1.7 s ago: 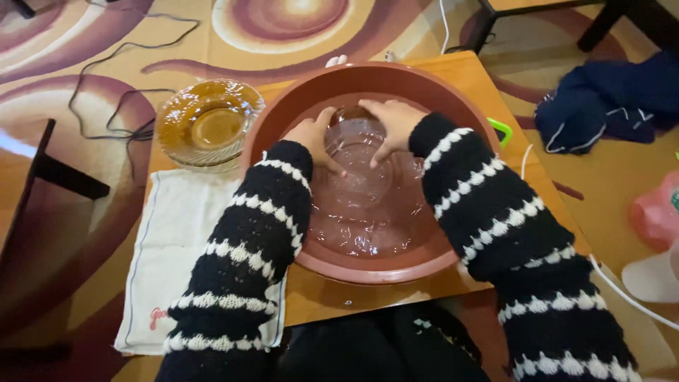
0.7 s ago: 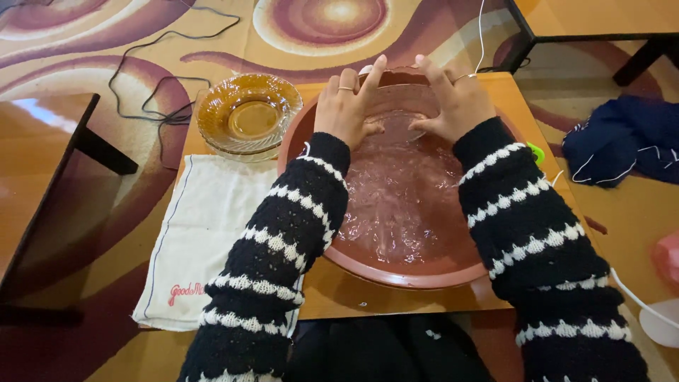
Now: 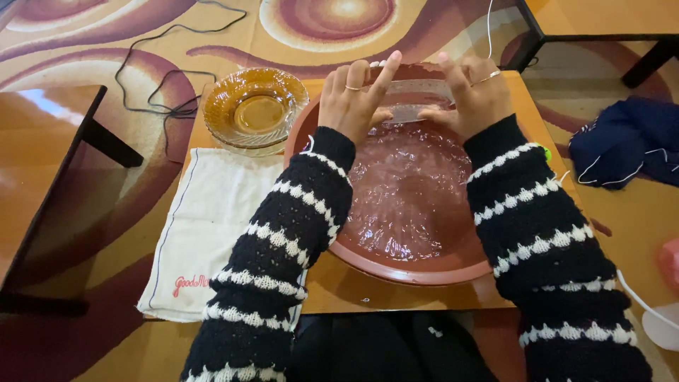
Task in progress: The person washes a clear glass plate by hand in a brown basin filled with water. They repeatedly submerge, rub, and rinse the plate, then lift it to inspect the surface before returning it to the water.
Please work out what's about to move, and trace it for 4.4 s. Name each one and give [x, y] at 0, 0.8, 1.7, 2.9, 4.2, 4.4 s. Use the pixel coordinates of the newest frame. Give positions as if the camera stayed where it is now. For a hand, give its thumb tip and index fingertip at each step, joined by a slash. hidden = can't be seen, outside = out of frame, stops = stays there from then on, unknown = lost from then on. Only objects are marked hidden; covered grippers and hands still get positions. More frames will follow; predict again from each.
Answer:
clear glass plate: [408, 101] [409, 99] [399, 118] [401, 183] [405, 132] [405, 115]
left hand: [389, 117]/[393, 57] [389, 114]/[397, 59] [386, 145]/[383, 58] [382, 188]/[373, 133] [389, 147]/[374, 91] [388, 136]/[376, 76]
right hand: [415, 113]/[442, 59] [415, 109]/[443, 58] [412, 143]/[411, 66] [396, 173]/[403, 134] [409, 150]/[442, 65] [411, 140]/[447, 51]

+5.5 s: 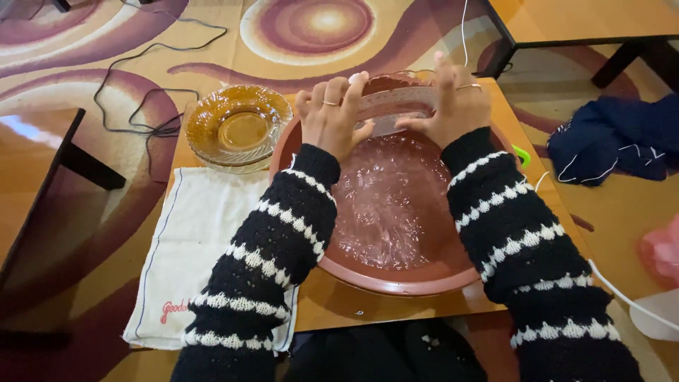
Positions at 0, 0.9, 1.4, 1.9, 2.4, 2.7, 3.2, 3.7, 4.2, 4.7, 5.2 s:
clear glass plate: [390, 109] [383, 130] [386, 131] [384, 165] [383, 170] [382, 147] [385, 122] [388, 112] stops
left hand: [368, 123]/[361, 75] [369, 150]/[357, 97] [384, 150]/[352, 98] [383, 172]/[353, 131] [373, 181]/[355, 140] [369, 161]/[358, 112] [365, 140]/[359, 91] [364, 135]/[361, 79] [365, 130]/[362, 80] [363, 127]/[360, 79] [369, 123]/[356, 79]
right hand: [390, 124]/[440, 58] [390, 148]/[403, 77] [389, 160]/[402, 82] [391, 182]/[397, 119] [394, 184]/[411, 135] [394, 166]/[414, 114] [390, 140]/[422, 88] [392, 130]/[428, 82] [391, 123]/[430, 76] stops

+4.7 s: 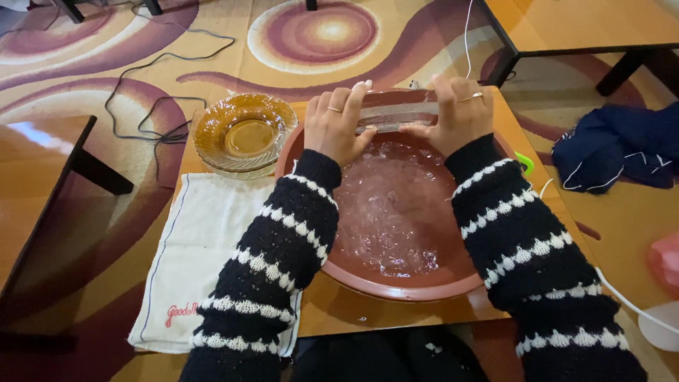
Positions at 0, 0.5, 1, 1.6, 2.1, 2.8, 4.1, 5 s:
clear glass plate: [394, 111] [393, 112] [390, 119] [385, 140] [384, 149] [374, 201] [390, 208] [377, 164]
left hand: [368, 131]/[365, 84] [374, 128]/[361, 84] [375, 134]/[365, 83] [370, 155]/[362, 103] [383, 159]/[375, 105] [360, 201]/[346, 165] [253, 167]/[233, 147] [371, 177]/[378, 101]
right hand: [398, 125]/[434, 81] [394, 125]/[436, 84] [395, 134]/[432, 75] [394, 159]/[401, 90] [385, 172]/[397, 100] [410, 195]/[425, 150] [405, 212]/[424, 173] [378, 175]/[386, 105]

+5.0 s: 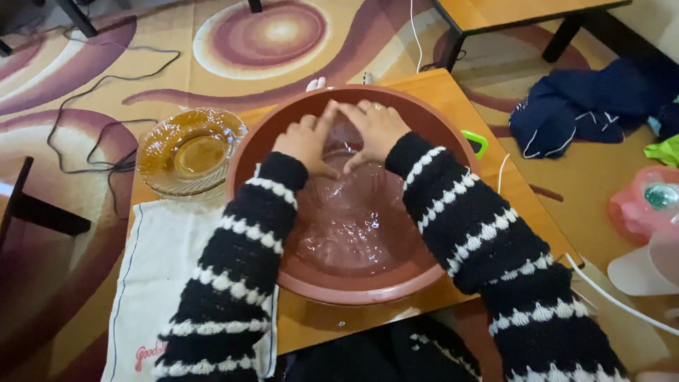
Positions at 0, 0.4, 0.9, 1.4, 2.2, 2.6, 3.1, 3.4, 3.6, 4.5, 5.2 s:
clear glass plate: [342, 164] [335, 145] [333, 140] [328, 140] [327, 141] [326, 140] [326, 139] [327, 141] [327, 140] [319, 141] [324, 138]
left hand: [337, 179]/[332, 102] [333, 163]/[317, 93] [342, 151]/[319, 97] [329, 153]/[315, 93] [329, 151]/[315, 94] [324, 153]/[314, 95] [330, 154]/[314, 97] [334, 152]/[317, 96] [339, 152]/[316, 99] [333, 155]/[309, 106] [338, 154]/[316, 99]
right hand: [344, 175]/[341, 104] [344, 160]/[331, 89] [342, 154]/[326, 88] [335, 147]/[321, 92] [336, 152]/[320, 93] [335, 152]/[318, 92] [335, 155]/[320, 94] [337, 151]/[321, 94] [339, 140]/[321, 93] [324, 154]/[313, 97] [327, 153]/[318, 92]

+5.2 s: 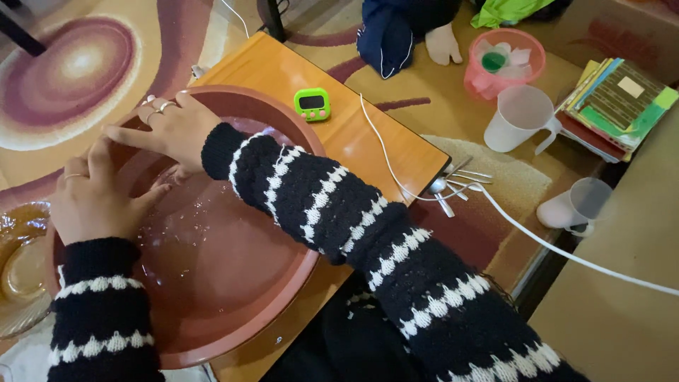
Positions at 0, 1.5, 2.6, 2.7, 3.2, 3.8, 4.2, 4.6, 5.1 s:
clear glass plate: [152, 172] [148, 174] [151, 167] [158, 165] [156, 167] [220, 198] [228, 198] [219, 193] [171, 170]
left hand: [175, 181]/[104, 138] [173, 184]/[101, 146] [177, 174]/[118, 121] [178, 176]/[111, 141] [182, 186]/[92, 134] [205, 198]/[164, 176] [200, 202]/[165, 185] [197, 201]/[163, 179] [188, 196]/[115, 143]
right hand: [175, 181]/[105, 128] [175, 184]/[111, 129] [168, 179]/[111, 124] [156, 181]/[109, 117] [185, 193]/[108, 126] [216, 198]/[210, 150] [235, 202]/[242, 164] [216, 198]/[207, 152] [185, 189]/[127, 121]

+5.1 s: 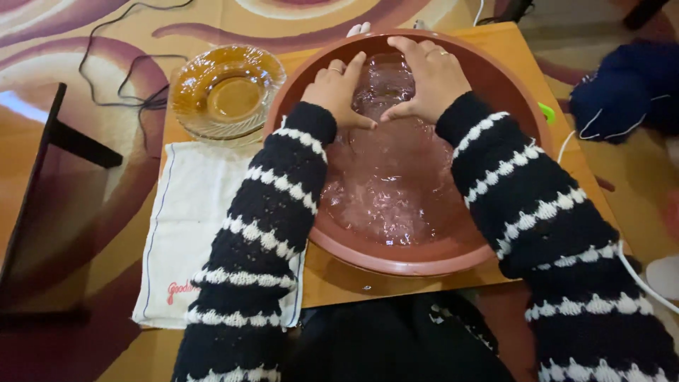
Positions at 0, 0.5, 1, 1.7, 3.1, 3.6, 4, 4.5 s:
clear glass plate: [384, 101] [383, 88] [383, 87] [382, 88] [374, 153] [375, 145] [379, 99] [380, 94]
left hand: [376, 129]/[361, 52] [375, 108]/[364, 24] [379, 100]/[360, 31] [373, 102]/[355, 36] [351, 145]/[348, 104] [351, 133]/[354, 72] [364, 127]/[365, 36] [364, 108]/[367, 29]
right hand: [383, 123]/[392, 41] [387, 109]/[394, 33] [391, 103]/[391, 37] [384, 105]/[416, 5] [379, 157]/[396, 124] [372, 142]/[371, 81] [380, 115]/[387, 25] [383, 106]/[380, 34]

